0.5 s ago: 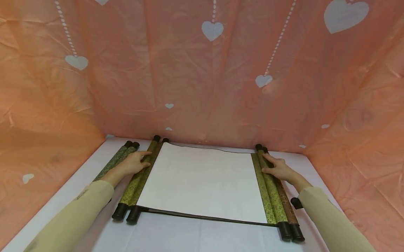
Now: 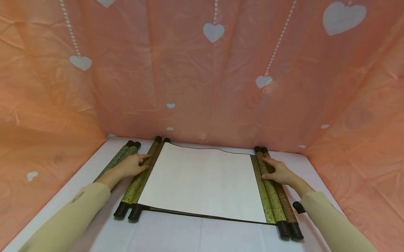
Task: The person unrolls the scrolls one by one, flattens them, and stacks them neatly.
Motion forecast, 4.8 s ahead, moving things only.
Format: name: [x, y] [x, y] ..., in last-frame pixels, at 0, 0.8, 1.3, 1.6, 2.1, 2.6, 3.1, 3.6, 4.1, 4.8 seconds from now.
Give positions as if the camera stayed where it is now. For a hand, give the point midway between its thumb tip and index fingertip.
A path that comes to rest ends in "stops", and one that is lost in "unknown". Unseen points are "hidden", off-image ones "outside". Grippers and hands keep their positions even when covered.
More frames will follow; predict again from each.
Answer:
dark green brocade scroll: [114, 166] [114, 166] [114, 166] [114, 166] [104, 183] [104, 185] [103, 187] [105, 184] [123, 172] [187, 168]
left hand: [147, 161] [141, 174] [132, 168] [111, 165] [96, 176] [98, 178] [98, 178] [99, 174] [117, 167] [177, 170]
right hand: [260, 167] [248, 170] [203, 165] [171, 169] [122, 188] [101, 193] [98, 196] [105, 191] [128, 180] [193, 160]

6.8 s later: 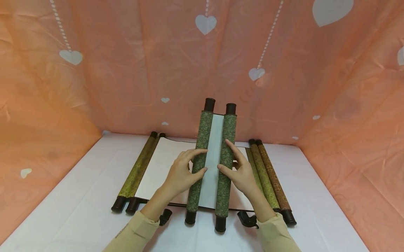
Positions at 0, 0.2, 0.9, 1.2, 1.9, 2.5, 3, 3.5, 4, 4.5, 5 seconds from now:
left hand: [205, 161] [201, 158] [198, 154] [194, 153] [182, 147] [183, 143] [175, 140] [175, 140] [173, 140] [165, 138] [165, 139]
right hand: [220, 153] [223, 152] [229, 150] [231, 148] [242, 147] [241, 144] [248, 144] [249, 143] [248, 144] [253, 144] [254, 146]

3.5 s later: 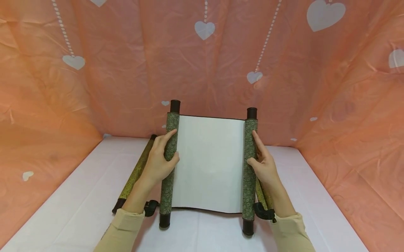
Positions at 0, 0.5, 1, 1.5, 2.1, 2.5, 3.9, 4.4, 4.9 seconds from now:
left hand: [175, 141] [173, 141] [166, 140] [166, 141] [161, 141] [157, 140] [148, 141] [148, 143] [136, 142]
right hand: [248, 144] [247, 145] [252, 145] [253, 147] [255, 147] [262, 148] [270, 148] [263, 147] [267, 147]

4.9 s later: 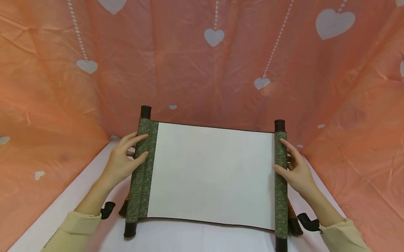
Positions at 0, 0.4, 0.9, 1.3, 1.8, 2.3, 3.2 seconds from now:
dark green brocade scroll: [212, 175] [210, 177] [211, 178] [212, 179] [210, 180] [208, 179] [201, 177]
left hand: [144, 144] [140, 146] [142, 148] [142, 149] [138, 148] [136, 147] [134, 144]
right hand: [274, 152] [277, 154] [275, 154] [276, 153] [282, 152] [277, 152] [266, 147]

